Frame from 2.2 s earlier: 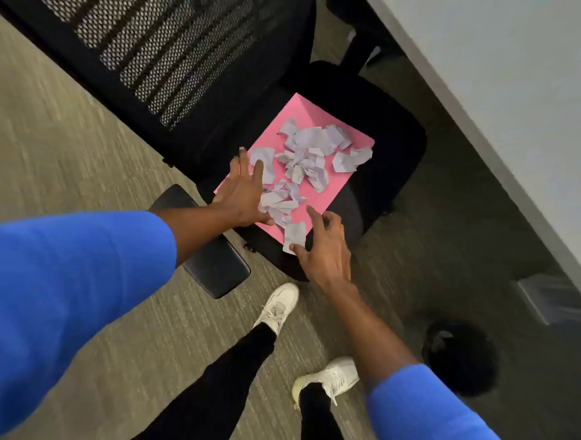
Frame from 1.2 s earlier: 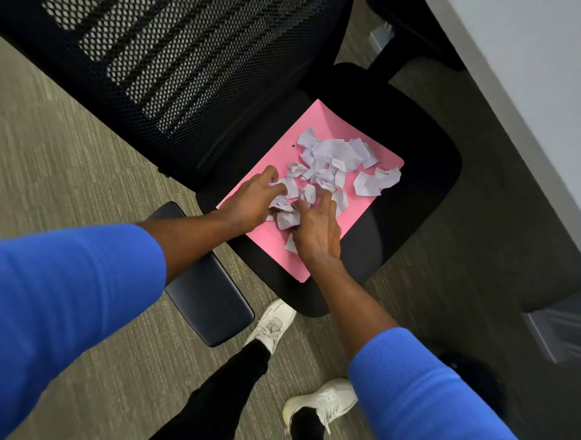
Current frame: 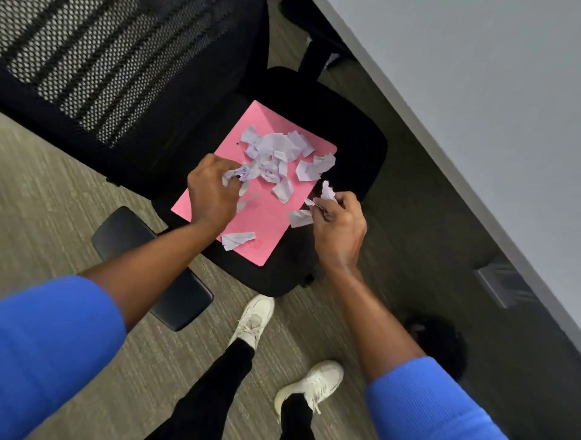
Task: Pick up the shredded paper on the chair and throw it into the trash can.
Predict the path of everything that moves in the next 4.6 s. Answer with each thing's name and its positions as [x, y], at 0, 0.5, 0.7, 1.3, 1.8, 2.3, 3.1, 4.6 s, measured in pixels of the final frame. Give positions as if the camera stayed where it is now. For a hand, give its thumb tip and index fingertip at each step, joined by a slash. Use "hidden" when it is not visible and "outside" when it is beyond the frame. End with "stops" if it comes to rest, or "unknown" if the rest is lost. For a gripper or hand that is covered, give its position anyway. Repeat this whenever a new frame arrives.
bunch of white paper scraps: [234, 176] [345, 223] [386, 257] [434, 340] [441, 343] [440, 345] hidden hidden
bunch of white paper scraps: [313, 205] [396, 281] [423, 311] [447, 364] [451, 364] [445, 355] hidden hidden
bunch of white paper scraps: [314, 167] [314, 167] [314, 167] [314, 167] [314, 167] [314, 167] [314, 167] [288, 150]
left hand: [235, 178]/[238, 168] [339, 224]/[341, 218] [378, 258]/[378, 254] [429, 341]/[425, 338] [445, 355]/[433, 338] [436, 360]/[426, 359] [353, 272]/[348, 273] [256, 199]/[257, 153]
right hand: [317, 207]/[319, 200] [400, 283]/[402, 275] [431, 309]/[429, 305] [453, 363]/[452, 364] [454, 365]/[456, 360] [456, 363]/[454, 360] [385, 282]/[390, 268] [275, 191]/[272, 135]

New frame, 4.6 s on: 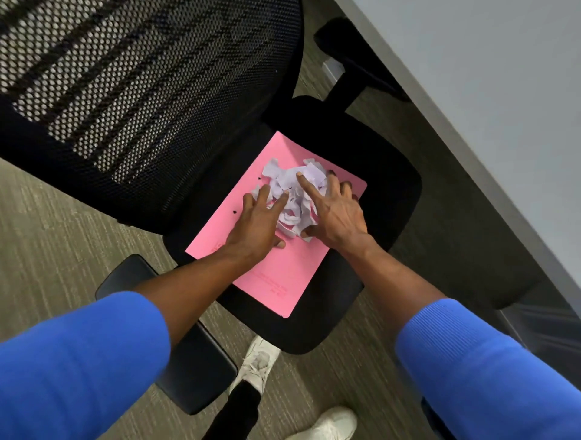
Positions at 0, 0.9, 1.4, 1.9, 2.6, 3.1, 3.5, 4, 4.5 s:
bunch of white paper scraps: [286, 207] [277, 217] [282, 218] [305, 238] [470, 373] outside [501, 438] [473, 410] hidden
bunch of white paper scraps: [316, 186] [319, 216] [334, 219] [365, 260] [476, 377] outside outside hidden hidden
left hand: [281, 241]/[284, 190] [261, 222]/[267, 209] [267, 225]/[266, 217] [301, 257]/[300, 249] [454, 390]/[465, 376] outside outside [463, 436]/[472, 412] [453, 419]/[449, 408]
right hand: [302, 233]/[303, 172] [322, 226]/[315, 208] [338, 228]/[332, 211] [377, 278]/[371, 255] [493, 405]/[497, 380] outside outside outside/[500, 432] [479, 415]/[481, 398]

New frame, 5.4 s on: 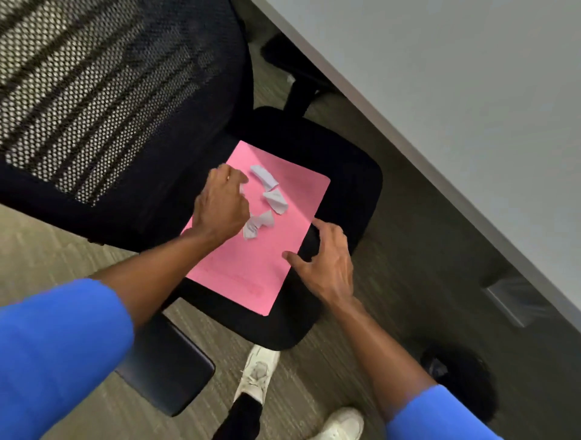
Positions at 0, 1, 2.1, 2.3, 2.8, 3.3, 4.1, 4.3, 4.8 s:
bunch of white paper scraps: [262, 177] [256, 201] [425, 323] [441, 355] [474, 393] [469, 394] hidden hidden hidden
bunch of white paper scraps: [264, 216] [264, 223] [439, 370] [476, 399] [501, 422] [482, 404] hidden hidden hidden
left hand: [239, 198]/[243, 182] [236, 201]/[248, 198] [417, 328]/[417, 325] [439, 361]/[430, 360] [472, 398]/[460, 388] [474, 409]/[462, 393] [428, 370]/[419, 366] [393, 333]/[387, 333] [264, 229]/[255, 228]
right hand: [285, 253]/[315, 220] [265, 228]/[272, 220] [435, 371]/[436, 369] [467, 393]/[471, 401] [491, 413]/[494, 421] [481, 414]/[490, 411] [458, 383]/[461, 376] [424, 354]/[428, 344] [313, 278]/[324, 271]

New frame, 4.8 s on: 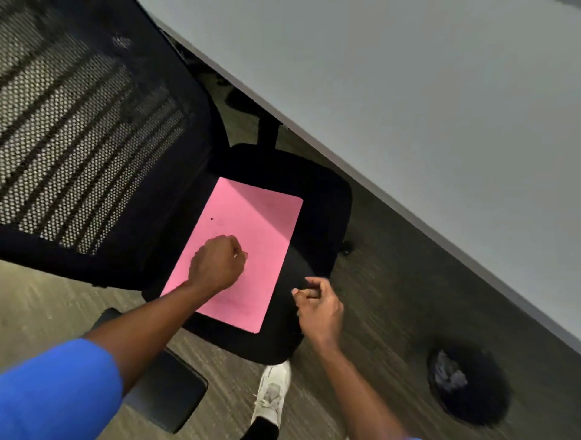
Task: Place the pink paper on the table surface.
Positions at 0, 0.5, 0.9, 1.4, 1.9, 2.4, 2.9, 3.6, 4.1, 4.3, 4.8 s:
pink paper folder: [238, 253] [238, 255] [237, 261] [237, 300] [301, 346] [314, 204] [331, 102] [416, 20] outside outside outside
left hand: [245, 253]/[237, 253] [201, 268]/[178, 252] [183, 275]/[177, 264] [152, 341]/[146, 314] outside/[167, 387] [203, 268]/[192, 215] [230, 125]/[232, 88] [337, 32]/[343, 14] outside outside outside
right hand: [294, 292]/[304, 284] [257, 291]/[277, 279] [278, 298]/[294, 267] [306, 359]/[326, 302] outside/[463, 359] [434, 284]/[468, 208] [418, 151]/[454, 100] [488, 51]/[504, 10] [496, 18]/outside [492, 15]/outside [484, 3]/outside

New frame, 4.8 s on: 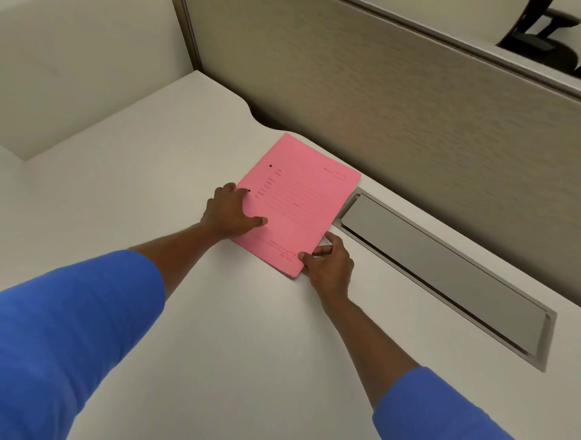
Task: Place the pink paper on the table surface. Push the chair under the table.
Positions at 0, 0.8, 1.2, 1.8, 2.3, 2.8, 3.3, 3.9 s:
pink paper folder: [288, 204] [290, 196] [289, 197] [270, 211] stops
left hand: [268, 221]/[244, 192] [270, 223]/[252, 180] [273, 215]/[249, 174] [158, 306]/[159, 294] outside outside outside outside
right hand: [299, 256]/[321, 235] [294, 244]/[319, 231] [299, 242]/[322, 233] [264, 342]/[270, 321] outside outside outside outside

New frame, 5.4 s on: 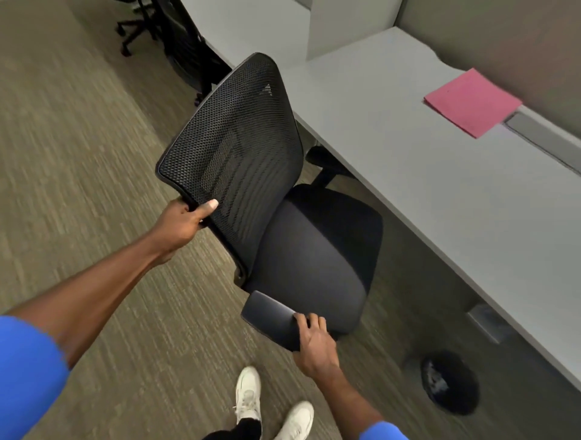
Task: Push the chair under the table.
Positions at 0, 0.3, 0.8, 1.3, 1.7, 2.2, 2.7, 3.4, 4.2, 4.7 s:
black mesh office chair: [272, 218] [278, 226] [300, 245] [335, 264] [361, 286] [368, 294] [370, 291] [383, 270] [401, 243] [394, 240]
left hand: [217, 202]/[222, 204] [234, 229]/[239, 225] [285, 270]/[285, 267] [380, 353]/[353, 338] [335, 318]/[325, 293] [312, 228]/[299, 208] [319, 223]/[316, 213] [359, 192]/[350, 189] [390, 156]/[381, 157] [388, 156]/[379, 157]
right hand: [301, 351]/[298, 318] [323, 360]/[323, 327] [336, 365]/[347, 336] [350, 346]/[365, 319] [406, 381]/[432, 359] [398, 390]/[446, 377] [439, 353]/[455, 356] [483, 304]/[488, 310] [503, 252]/[504, 262] [506, 252]/[505, 261]

